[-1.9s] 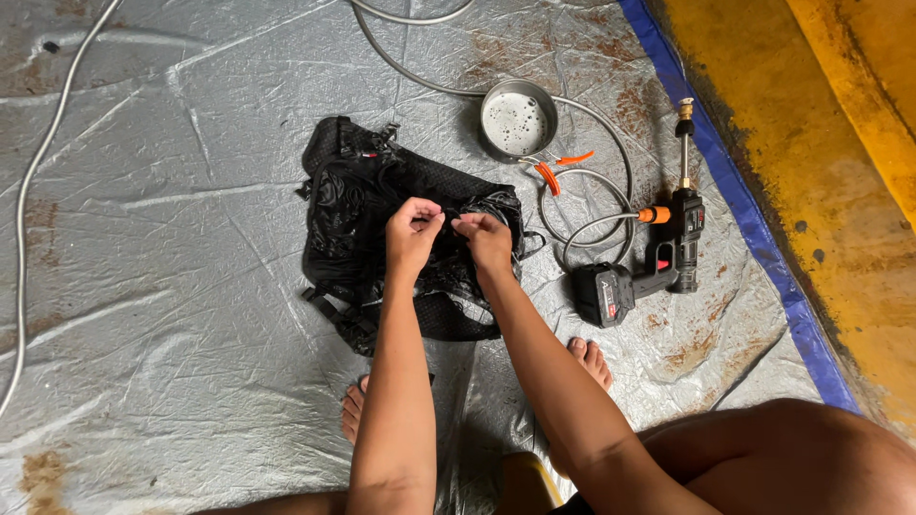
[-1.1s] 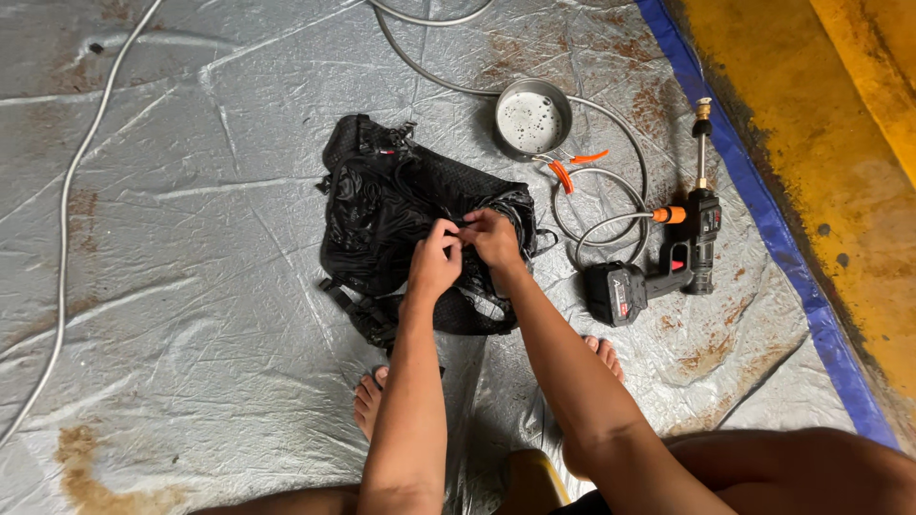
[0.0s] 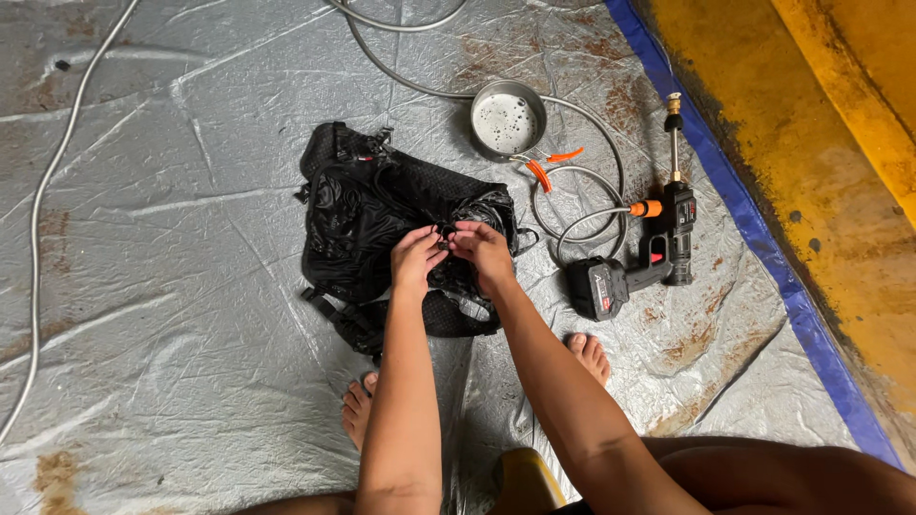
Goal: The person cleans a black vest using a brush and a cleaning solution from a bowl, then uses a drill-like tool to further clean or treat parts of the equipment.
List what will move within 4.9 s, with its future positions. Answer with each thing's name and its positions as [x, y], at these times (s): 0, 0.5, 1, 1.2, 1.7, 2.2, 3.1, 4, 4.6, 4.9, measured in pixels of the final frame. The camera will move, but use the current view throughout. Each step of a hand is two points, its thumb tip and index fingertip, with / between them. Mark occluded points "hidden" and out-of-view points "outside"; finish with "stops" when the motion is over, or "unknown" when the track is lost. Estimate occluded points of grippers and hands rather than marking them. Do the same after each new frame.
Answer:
small brown scrub brush: hidden hidden hidden hidden hidden hidden [473, 179] [467, 250] [499, 128] [499, 125]
left hand: [438, 232]/[435, 226] [435, 218]/[433, 215] [423, 225]/[426, 217] [421, 225]/[427, 216] [436, 221]/[440, 211] [444, 225]/[440, 214] [446, 255]/[426, 222] [441, 285]/[425, 229] [449, 290]/[424, 249] [449, 288]/[426, 248]
right hand: [454, 237]/[456, 224] [452, 231]/[454, 219] [453, 238]/[448, 228] [457, 235]/[448, 228] [460, 224]/[457, 225] [448, 227]/[447, 230] [466, 196]/[484, 170] [465, 267]/[470, 241] [497, 152]/[507, 120] [506, 116]/[507, 129]

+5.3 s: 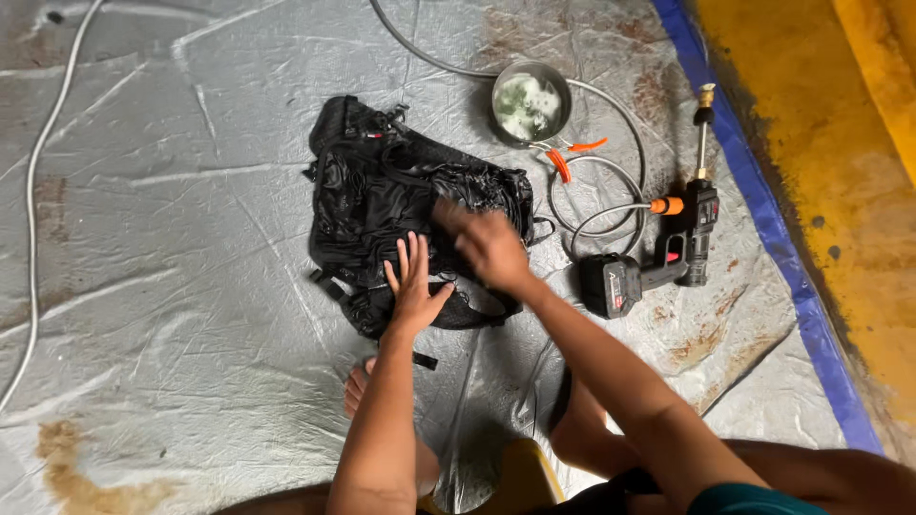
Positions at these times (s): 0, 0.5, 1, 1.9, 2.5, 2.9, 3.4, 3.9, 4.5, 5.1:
black backpack vest: [415, 220] [415, 226] [413, 230] [412, 224] [414, 226] [413, 226] [411, 232] [413, 230] [414, 233] [416, 239]
small brown scrub brush: [452, 217] [471, 226] [439, 274] [418, 266] [426, 256] [458, 219] [452, 271] [468, 215] [458, 188] [478, 204]
left hand: [452, 288]/[424, 236] [439, 306]/[411, 273] [438, 316]/[412, 276] [437, 319]/[413, 276] [439, 322]/[418, 278] [438, 321]/[407, 273] [440, 295]/[430, 258] [460, 321]/[441, 274] [462, 323]/[443, 277] [487, 306]/[463, 264]
right hand: [459, 242]/[459, 220] [473, 249]/[473, 225] [449, 290]/[430, 271] [426, 280]/[409, 265] [438, 274]/[421, 259] [465, 242]/[456, 216] [461, 293]/[449, 267] [470, 241]/[459, 212] [465, 210]/[453, 180] [479, 228]/[474, 201]

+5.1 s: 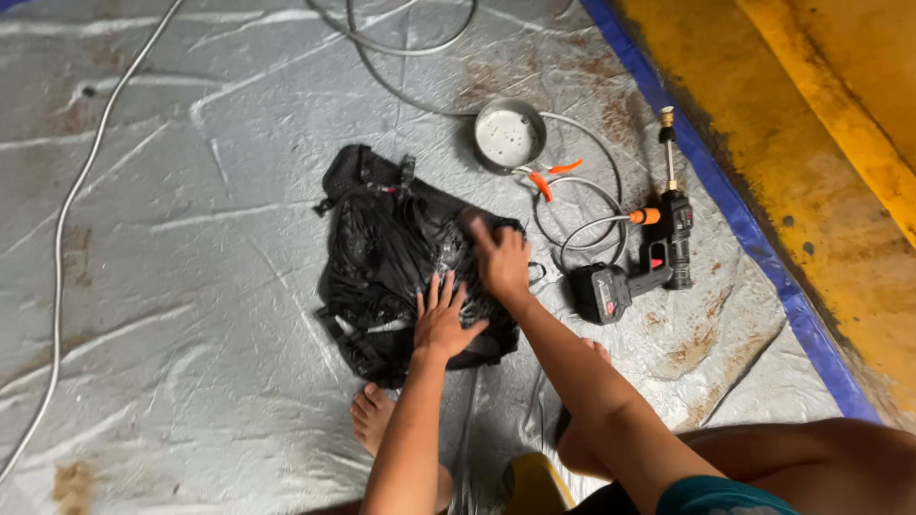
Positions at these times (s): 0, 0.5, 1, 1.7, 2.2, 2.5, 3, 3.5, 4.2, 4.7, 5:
black backpack vest: [419, 262] [419, 264] [419, 263] [418, 262] [439, 267] [439, 266] [451, 257] stops
small brown scrub brush: [475, 227] [433, 230] [408, 207] [431, 259] [507, 237] [504, 229] [505, 136] [430, 196] [399, 194] [429, 180] [435, 188]
left hand: [489, 321]/[465, 284] [492, 324]/[467, 285] [488, 326]/[467, 284] [488, 326]/[469, 294] [469, 305]/[449, 266] [475, 285]/[458, 243] [497, 275]/[485, 231] [436, 291]/[413, 260] [440, 301]/[419, 267] stops
right hand: [478, 250]/[472, 225] [443, 240]/[424, 225] [421, 220]/[396, 202] [445, 271]/[427, 262] [506, 261]/[502, 235] [506, 252]/[498, 226] [500, 157]/[504, 131] [438, 212]/[425, 189] [411, 214]/[399, 196] [432, 202]/[424, 180] [438, 211]/[431, 187]

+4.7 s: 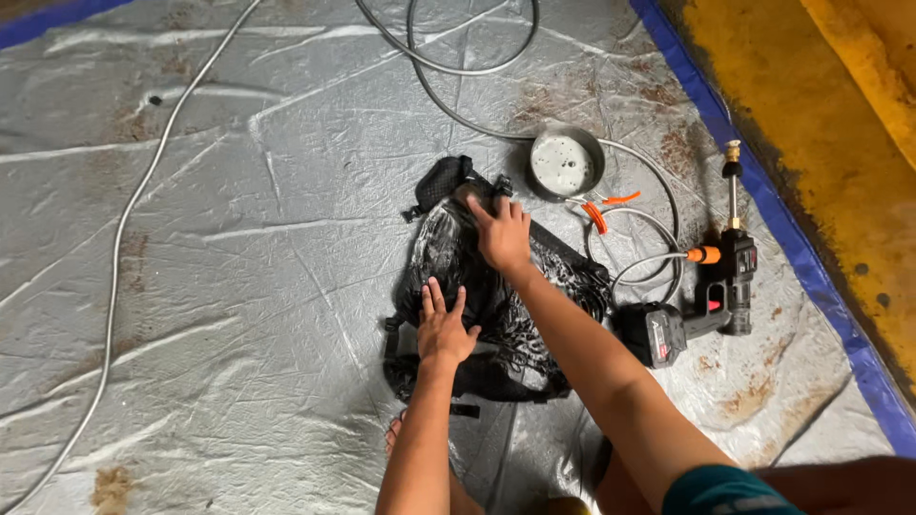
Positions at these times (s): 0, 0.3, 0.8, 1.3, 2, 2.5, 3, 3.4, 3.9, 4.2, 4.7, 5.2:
small brown scrub brush: [474, 202] [479, 211] [460, 238] [435, 257] [424, 293] [441, 301] [476, 317] [501, 292] [488, 309] [473, 311] [468, 290] [474, 255]
left hand: [479, 327]/[460, 289] [477, 325]/[458, 288] [477, 326]/[458, 288] [476, 334]/[437, 309] [460, 355]/[438, 330] [456, 359]/[438, 333] [454, 361]/[440, 329] [491, 356]/[479, 311] [487, 357]/[483, 332] stops
right hand: [476, 224]/[469, 202] [482, 234]/[476, 209] [474, 247]/[457, 232] [419, 257]/[435, 272] [429, 305]/[407, 293] [465, 310]/[447, 297] [488, 330]/[465, 314] [516, 305]/[500, 282] [503, 335]/[483, 320] [489, 322]/[464, 313] [477, 307]/[462, 294] [486, 266]/[462, 249]

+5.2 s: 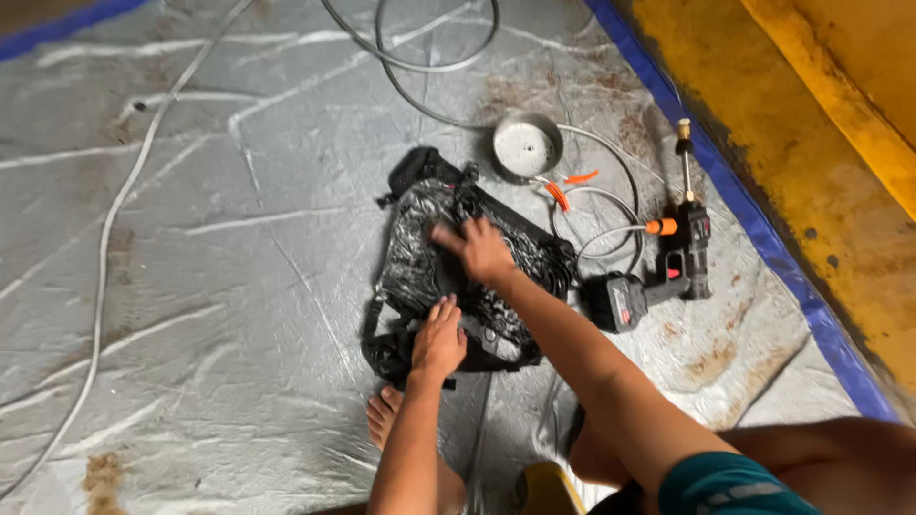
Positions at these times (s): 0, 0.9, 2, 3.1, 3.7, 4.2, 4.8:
small brown scrub brush: [444, 236] [505, 265] [496, 250] [518, 144] hidden hidden hidden
left hand: [461, 331]/[458, 315] [459, 332]/[456, 313] [430, 270]/[424, 269] [432, 258]/[435, 259] [441, 276]/[442, 277] [438, 286]/[437, 286] [397, 300]/[401, 289]
right hand: [456, 246]/[432, 230] [517, 282]/[494, 260] [513, 272]/[490, 249] [520, 165]/[522, 147] [440, 303]/[441, 292] [443, 303]/[441, 295] [466, 291]/[469, 277]

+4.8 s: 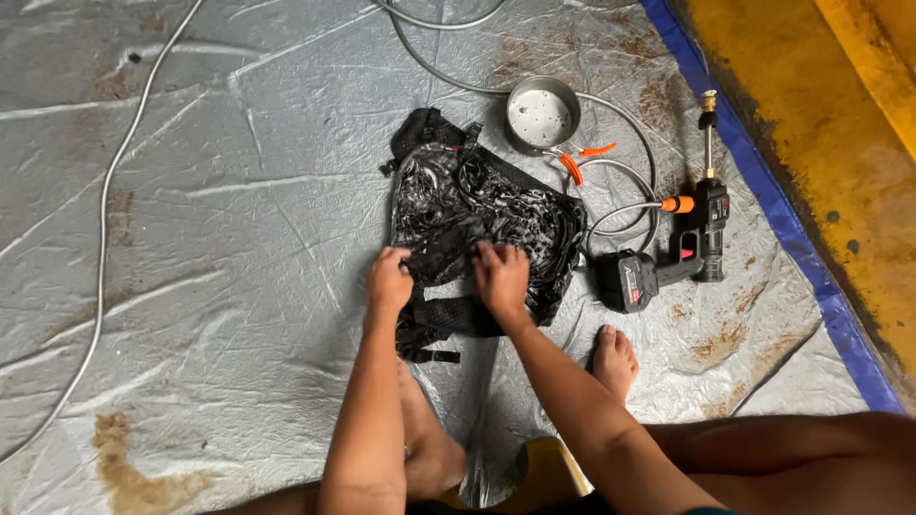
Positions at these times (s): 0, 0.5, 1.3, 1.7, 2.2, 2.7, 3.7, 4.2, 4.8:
small brown scrub brush: hidden hidden hidden [475, 291] [409, 252] [408, 280] [403, 269] [402, 261] [407, 259]
left hand: [405, 268]/[409, 258] [406, 267]/[407, 247] [454, 263]/[452, 254] [404, 273]/[410, 266] [405, 298]/[406, 284] [410, 301]/[409, 292] [384, 286]/[364, 237] [380, 272]/[384, 226] [386, 265]/[398, 234]
right hand: [476, 260]/[479, 246] [466, 266]/[464, 251] [477, 256]/[482, 245] [493, 307]/[483, 281] [422, 274]/[419, 251] [422, 298]/[409, 286] [417, 293]/[405, 275] [429, 270]/[405, 266] [425, 265]/[405, 266]

